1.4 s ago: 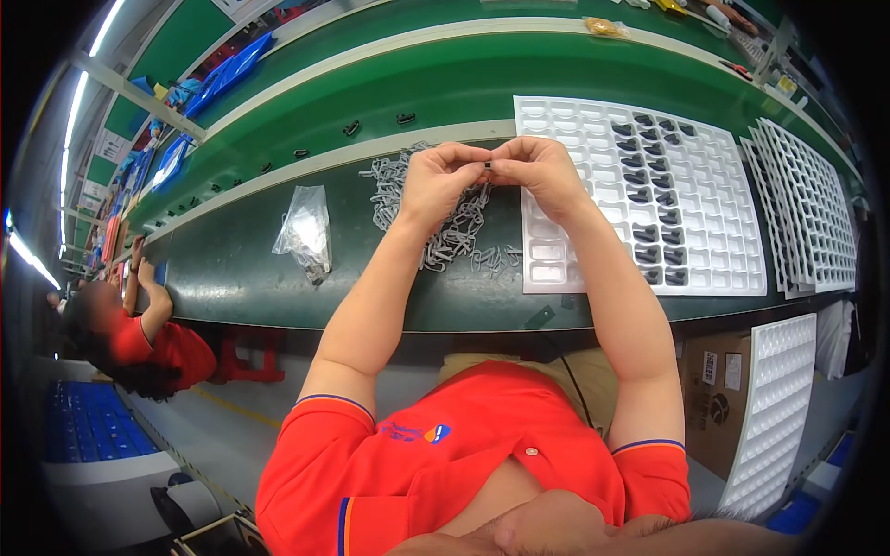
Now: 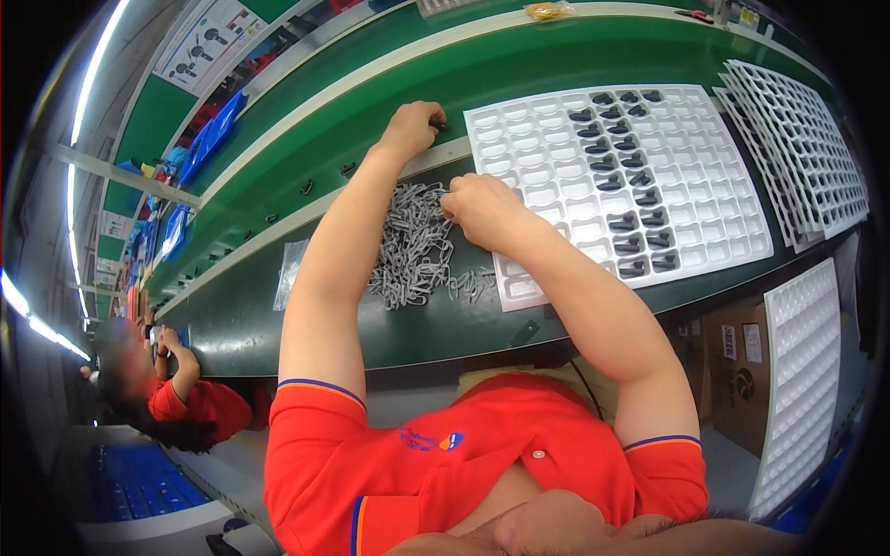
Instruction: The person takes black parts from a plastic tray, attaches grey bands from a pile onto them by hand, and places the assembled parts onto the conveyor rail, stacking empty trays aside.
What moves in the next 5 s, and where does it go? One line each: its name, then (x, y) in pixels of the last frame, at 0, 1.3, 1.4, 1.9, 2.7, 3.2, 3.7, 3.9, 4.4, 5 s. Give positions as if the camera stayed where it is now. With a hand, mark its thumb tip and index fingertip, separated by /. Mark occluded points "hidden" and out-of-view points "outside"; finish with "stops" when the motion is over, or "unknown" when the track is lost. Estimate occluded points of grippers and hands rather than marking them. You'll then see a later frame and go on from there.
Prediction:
black plastic part: (438, 125) (320, 187) stops
black plastic part: (581, 115) (412, 162) (418, 175) (431, 185) (437, 191) (436, 195) (438, 156) (436, 135) hidden hidden
black plastic part: (588, 132) (588, 132) (588, 132) (588, 132) (588, 132) (588, 132) (588, 132) (588, 132) (595, 127) (449, 125)
grey band: hidden (440, 222) (433, 198) (435, 184) (441, 187) (443, 195) (439, 155) hidden hidden hidden
left hand: (434, 134)/(440, 118) (406, 168)/(407, 158) (414, 182)/(413, 171) (438, 197)/(435, 174) (433, 191)/(439, 179) (434, 192)/(443, 177) (433, 154)/(433, 151) (439, 135)/(434, 128) (592, 129)/(599, 123) (445, 133)/(447, 123)
right hand: (465, 216)/(456, 214) (447, 214)/(442, 210) (442, 208)/(438, 202) (444, 182)/(445, 180) (449, 186)/(452, 182) (441, 185)/(444, 169) (460, 212)/(460, 204) (474, 231)/(475, 229) (463, 223)/(452, 221) (454, 186)/(447, 179)

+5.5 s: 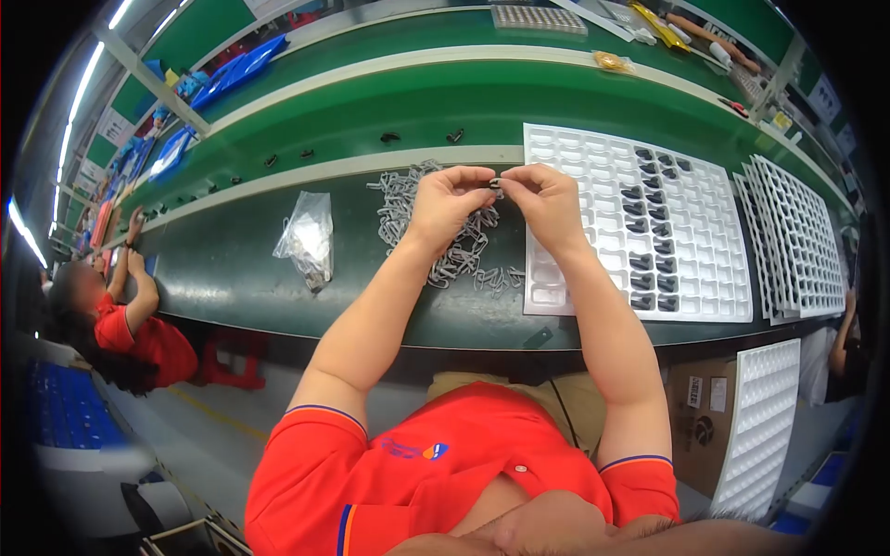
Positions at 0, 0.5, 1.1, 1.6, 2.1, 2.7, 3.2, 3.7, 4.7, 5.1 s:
black plastic part: (495, 182) (495, 188) (482, 184) (481, 130) (390, 134) stops
black plastic part: (631, 193) (631, 193) (631, 193) (631, 193) (638, 193) (551, 123) (498, 174) (500, 187) (482, 128) (439, 129)
left hand: (490, 191)/(490, 175) (495, 197)/(496, 177) (485, 190)/(491, 181) (485, 129)/(480, 121) (630, 189)/(636, 187) (551, 125)/(555, 115) (495, 188)/(496, 165) (496, 192)/(501, 174) (486, 125)/(486, 116) (605, 170)/(612, 168)
right hand: (504, 182)/(504, 177) (501, 189)/(506, 188) (498, 192)/(503, 179) (483, 235)/(485, 231) (493, 218)/(483, 202) (507, 191)/(504, 185) (509, 180)/(511, 180) (505, 186)/(510, 182) (497, 239)/(494, 232) (494, 240)/(488, 232)

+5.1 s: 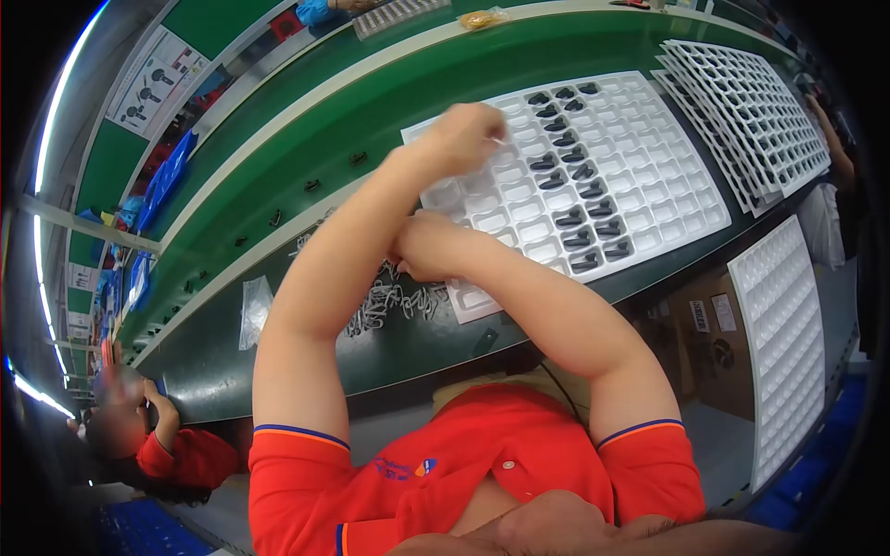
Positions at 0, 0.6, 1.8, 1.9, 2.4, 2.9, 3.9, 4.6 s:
black plastic part: (542, 163) (542, 159) (373, 217) (372, 221) (375, 220) (358, 189) (313, 195) (313, 195)
black plastic part: (551, 181) (551, 181) (551, 181) (551, 181) (551, 181) (551, 181) hidden (379, 211)
grey band: hidden hidden (378, 213) (378, 217) (383, 216) (362, 186) hidden hidden
left hand: (490, 141)/(497, 134) (534, 140)/(544, 133) (377, 224)/(376, 204) (380, 226)/(378, 205) (381, 227)/(382, 208) (363, 189)/(363, 183) (559, 186)/(559, 179) (371, 218)/(374, 206)
right hand: (407, 263)/(400, 257) (394, 263)/(376, 252) (387, 210)/(390, 206) (387, 212)/(390, 210) (386, 216)/(391, 205) (396, 239)/(393, 222) (407, 286)/(385, 249) (371, 223)/(365, 215)

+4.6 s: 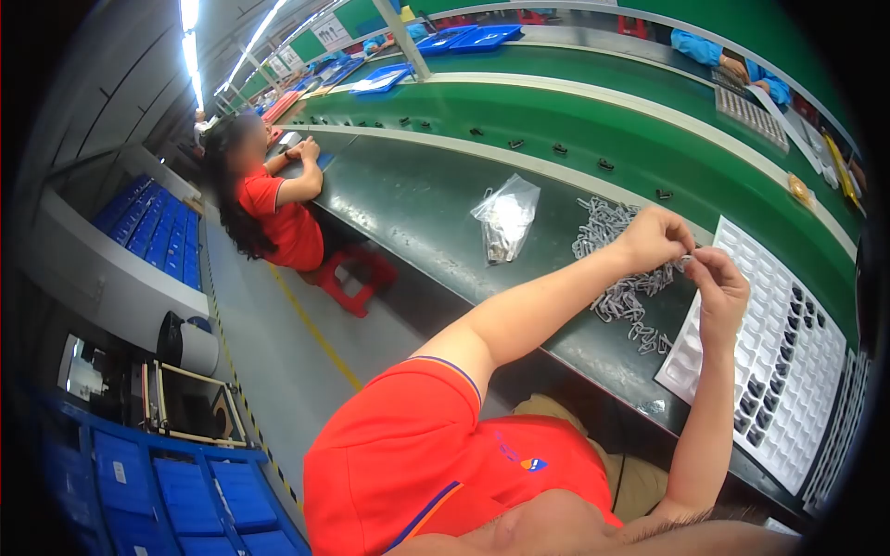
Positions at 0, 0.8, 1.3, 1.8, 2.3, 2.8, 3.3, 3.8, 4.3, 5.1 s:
black plastic part: (688, 256) (681, 257) (680, 261) (686, 231) (690, 206) (696, 200) (685, 197) (671, 193) (654, 189) (654, 189)
black plastic part: (755, 388) (755, 388) (755, 388) (755, 388) (755, 388) (755, 388) (753, 397) (760, 275) (669, 239) (683, 255)
grey band: hidden hidden hidden hidden hidden hidden hidden hidden (673, 284) (691, 258)
left hand: (682, 254)/(690, 249) (680, 269)/(687, 250) (681, 265)/(691, 259) (678, 272)/(694, 267) (695, 207)/(695, 200) (707, 214)/(708, 201) (761, 390)/(763, 394) (764, 281)/(770, 281) (670, 240)/(671, 233) (678, 262)/(683, 246)
right hand: (695, 262)/(695, 253) (691, 261)/(692, 262) (688, 265)/(696, 257) (690, 268)/(702, 254) (656, 324)/(647, 318) (647, 322)/(644, 314) (629, 311)/(628, 292) (653, 313)/(651, 306) (677, 286)/(678, 280) (697, 265)/(697, 260)

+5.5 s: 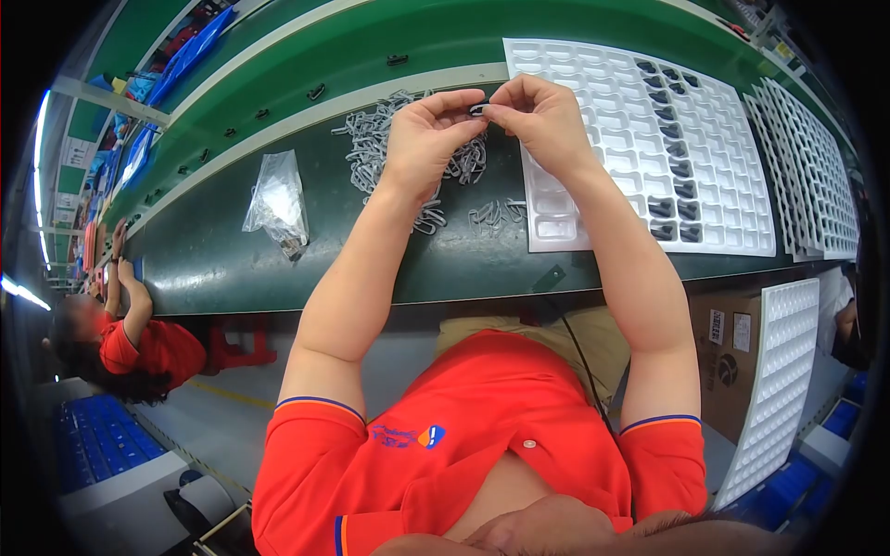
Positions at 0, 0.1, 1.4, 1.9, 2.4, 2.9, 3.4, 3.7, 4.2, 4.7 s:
black plastic part: (478, 108) (478, 110) (479, 47) hidden hidden hidden hidden hidden (388, 66) (388, 66)
black plastic part: (645, 65) (645, 65) (645, 65) (645, 65) (645, 65) (659, 75) (661, 78) (646, 31) (569, 58) (469, 110)
left hand: (483, 123)/(480, 96) (482, 122)/(480, 97) (483, 51)/(480, 41) (568, 40)/(568, 29) (672, 77)/(673, 67) (661, 74)/(660, 70) (666, 76)/(669, 72) (653, 32)/(657, 27) (468, 114)/(467, 108) (469, 119)/(468, 113)
right hand: (488, 108)/(495, 106) (489, 109)/(495, 108) (490, 217)/(482, 215) (483, 219)/(473, 210) (466, 208)/(448, 198) (434, 185)/(412, 169) (447, 173)/(424, 165) (437, 168)/(426, 165) (490, 94)/(496, 83) (475, 104)/(476, 101)

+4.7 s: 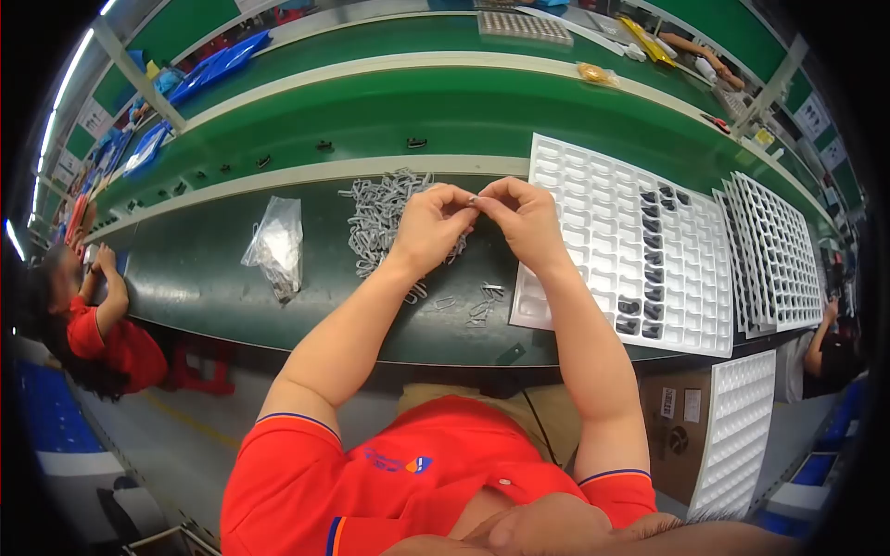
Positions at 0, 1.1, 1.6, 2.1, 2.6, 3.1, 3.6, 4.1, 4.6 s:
black plastic part: (473, 203) (473, 206) (477, 206) (454, 172) (460, 137) hidden hidden hidden hidden
black plastic part: (649, 197) (649, 197) (649, 197) (649, 197) (649, 197) (649, 197) (649, 197) (650, 194) (596, 154)
left hand: (473, 212)/(473, 206) (475, 219)/(478, 196) (473, 216)/(481, 200) (455, 188)/(462, 179) (462, 139)/(463, 131) (601, 189)/(612, 177) (625, 202)/(633, 186) (649, 197)/(651, 195) (589, 152)/(594, 148)
right hand: (481, 201)/(482, 198) (483, 207)/(487, 206) (482, 209)/(491, 196) (472, 228)/(480, 204) (459, 304)/(452, 298) (442, 302)/(437, 299) (370, 314)/(369, 308) (394, 295)/(387, 279) (396, 309)/(388, 306)

